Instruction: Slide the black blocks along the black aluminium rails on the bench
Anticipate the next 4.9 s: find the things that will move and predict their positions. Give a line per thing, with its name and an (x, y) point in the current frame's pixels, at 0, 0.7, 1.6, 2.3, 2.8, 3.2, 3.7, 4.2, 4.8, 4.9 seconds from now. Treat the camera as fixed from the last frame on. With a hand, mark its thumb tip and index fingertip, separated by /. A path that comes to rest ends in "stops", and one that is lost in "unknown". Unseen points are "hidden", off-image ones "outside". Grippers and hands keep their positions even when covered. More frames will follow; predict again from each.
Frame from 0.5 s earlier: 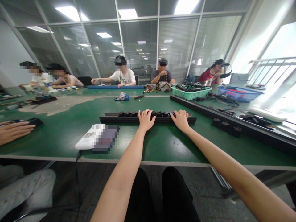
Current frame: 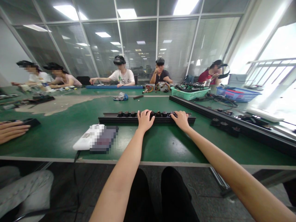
black block: (173, 115) (173, 114) (174, 115) (177, 115) stops

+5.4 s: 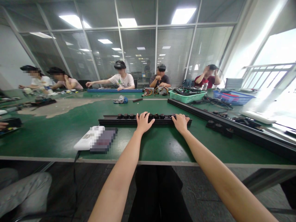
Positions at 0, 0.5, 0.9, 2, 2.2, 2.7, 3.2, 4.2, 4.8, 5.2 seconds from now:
black block: (175, 117) (176, 117) (176, 116) (178, 116) (178, 116) (178, 116) (179, 116) (180, 116) stops
right hand: (173, 116)/(174, 119) (174, 116)/(174, 118) (174, 116)/(175, 115) (176, 116)/(178, 117) (177, 116)/(178, 117) (176, 116)/(178, 116) (176, 115)/(178, 117) (177, 116)/(179, 117) (177, 116)/(179, 116) (179, 116)/(181, 116)

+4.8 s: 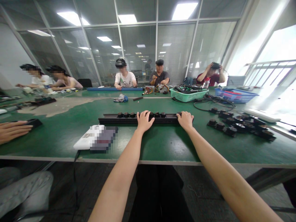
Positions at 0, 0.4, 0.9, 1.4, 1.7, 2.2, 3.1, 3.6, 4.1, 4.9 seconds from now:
black block: (181, 115) (183, 115) (183, 115) (184, 115) (185, 114) (186, 114) (188, 114) (190, 114) (192, 115) (195, 115)
right hand: (178, 114)/(180, 115) (181, 114)/(183, 115) (180, 114)/(183, 115) (181, 115)/(183, 115) (182, 115)/(185, 115) (183, 115)/(186, 116) (185, 115)/(189, 115) (187, 115)/(192, 115) (189, 115)/(194, 115) (192, 115)/(196, 115)

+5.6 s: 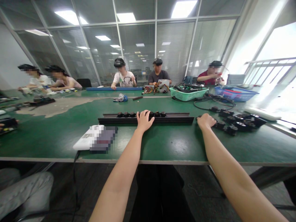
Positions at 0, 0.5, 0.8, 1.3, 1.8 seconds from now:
right hand: (198, 118)/(203, 119) (203, 117)/(209, 113) (180, 109)/(180, 109) (161, 115)/(165, 114) (163, 115)/(166, 115)

